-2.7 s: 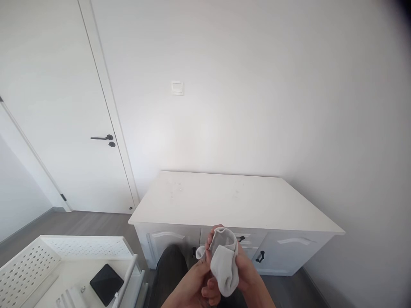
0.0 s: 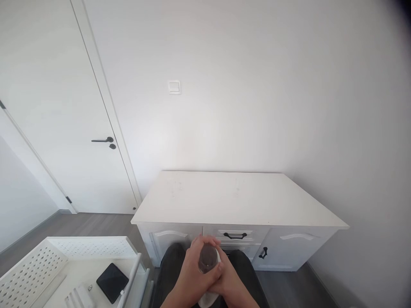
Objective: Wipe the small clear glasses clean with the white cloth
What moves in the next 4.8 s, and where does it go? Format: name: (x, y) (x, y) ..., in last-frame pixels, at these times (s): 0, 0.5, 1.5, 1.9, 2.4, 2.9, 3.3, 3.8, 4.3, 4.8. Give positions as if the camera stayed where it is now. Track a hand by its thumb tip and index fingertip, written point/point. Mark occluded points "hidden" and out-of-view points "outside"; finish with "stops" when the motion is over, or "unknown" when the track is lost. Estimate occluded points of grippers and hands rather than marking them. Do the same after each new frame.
white cloth: (208, 298) (208, 280) (208, 253) (226, 239) (226, 245) (227, 244) (227, 243) (222, 248) (225, 235) (204, 257)
small clear stemmed glass: (208, 259) (209, 263) (200, 245) (195, 237) (205, 241) (208, 245) (207, 241) (205, 245) (209, 254) (198, 247)
left hand: (216, 265)/(216, 247) (221, 269)/(219, 257) (210, 232)/(206, 233) (185, 224)/(182, 225) (202, 231)/(202, 232) (198, 231)/(204, 241) (200, 230)/(203, 240) (202, 237)/(201, 241) (206, 244)/(204, 245) (200, 237)/(198, 245)
right hand: (202, 286)/(203, 241) (203, 263)/(203, 259) (203, 262)/(200, 257) (224, 233)/(219, 225) (224, 241)/(223, 244) unknown

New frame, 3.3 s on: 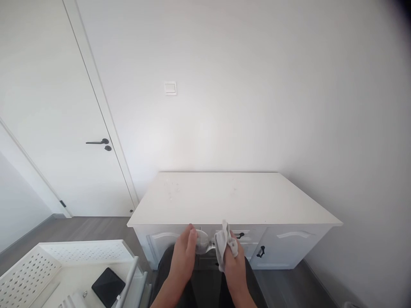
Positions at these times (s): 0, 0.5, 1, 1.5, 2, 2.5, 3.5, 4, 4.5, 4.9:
white cloth: (224, 244) (219, 249) (221, 236) (201, 259) (215, 251) (229, 243) (237, 197) (237, 196) (237, 198) (235, 201)
small clear stemmed glass: (204, 242) (202, 247) (205, 256) (194, 248) (195, 251) (225, 237) (239, 191) stops
left hand: (196, 232)/(199, 242) (198, 239)/(198, 243) (202, 245)/(200, 247) (197, 239)/(195, 246) (193, 241)/(189, 241) (206, 255)/(201, 238) (197, 263)/(195, 269) (194, 263)/(192, 270) (172, 217)/(172, 222) (173, 196)/(168, 195)
right hand: (222, 242)/(221, 242) (218, 240)/(215, 248) (224, 229)/(217, 224) (206, 269)/(198, 263) (218, 255)/(211, 236) (230, 242)/(224, 235) (235, 198)/(237, 197) (235, 198)/(237, 197) (237, 202)/(241, 201) (237, 204)/(240, 203)

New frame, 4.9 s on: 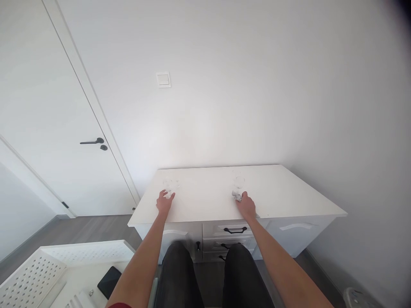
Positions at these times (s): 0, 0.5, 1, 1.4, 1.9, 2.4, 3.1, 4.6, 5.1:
white cloth: (236, 196) (235, 196) (235, 196) (234, 197) (234, 197) (233, 193) (193, 196) (183, 205) (195, 183)
small clear stemmed glass: (169, 188) (186, 198) (188, 198) (189, 197) (190, 198) (191, 198) (190, 201) (187, 205) (192, 199)
left hand: (172, 193)/(168, 193) (188, 203)/(185, 201) (189, 204)/(186, 202) (190, 205)/(186, 204) (190, 206)/(186, 204) (189, 206)/(186, 204) (191, 206)/(188, 204) (191, 209)/(188, 207) (190, 209)/(187, 207)
right hand: (238, 200)/(241, 198) (238, 200)/(240, 199) (236, 201)/(239, 197) (236, 201)/(238, 197) (233, 197)/(235, 199) (233, 188)/(231, 189) (192, 202)/(190, 194) (188, 207)/(183, 204) (192, 192)/(189, 184)

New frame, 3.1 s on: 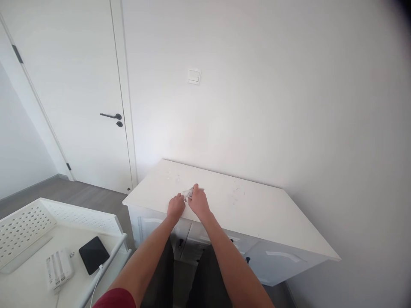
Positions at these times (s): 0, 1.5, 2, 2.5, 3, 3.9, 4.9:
white cloth: (192, 193) (181, 199) (198, 182) (186, 198) (187, 197) (190, 199) (183, 198)
right hand: (190, 199)/(189, 190) (184, 202)/(180, 198) (193, 189)/(192, 181) (191, 194)/(183, 190) (182, 198)/(184, 198) (185, 199)/(188, 204) (189, 202)/(181, 194)

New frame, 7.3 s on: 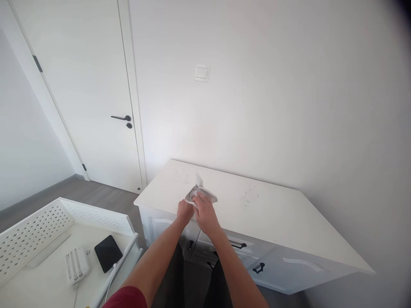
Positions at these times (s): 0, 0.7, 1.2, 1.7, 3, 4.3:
right hand: (196, 203)/(193, 201) (195, 189)/(195, 185) (196, 188)/(193, 189) (197, 193)/(194, 195) (199, 193)/(194, 195) (197, 197)/(196, 190)

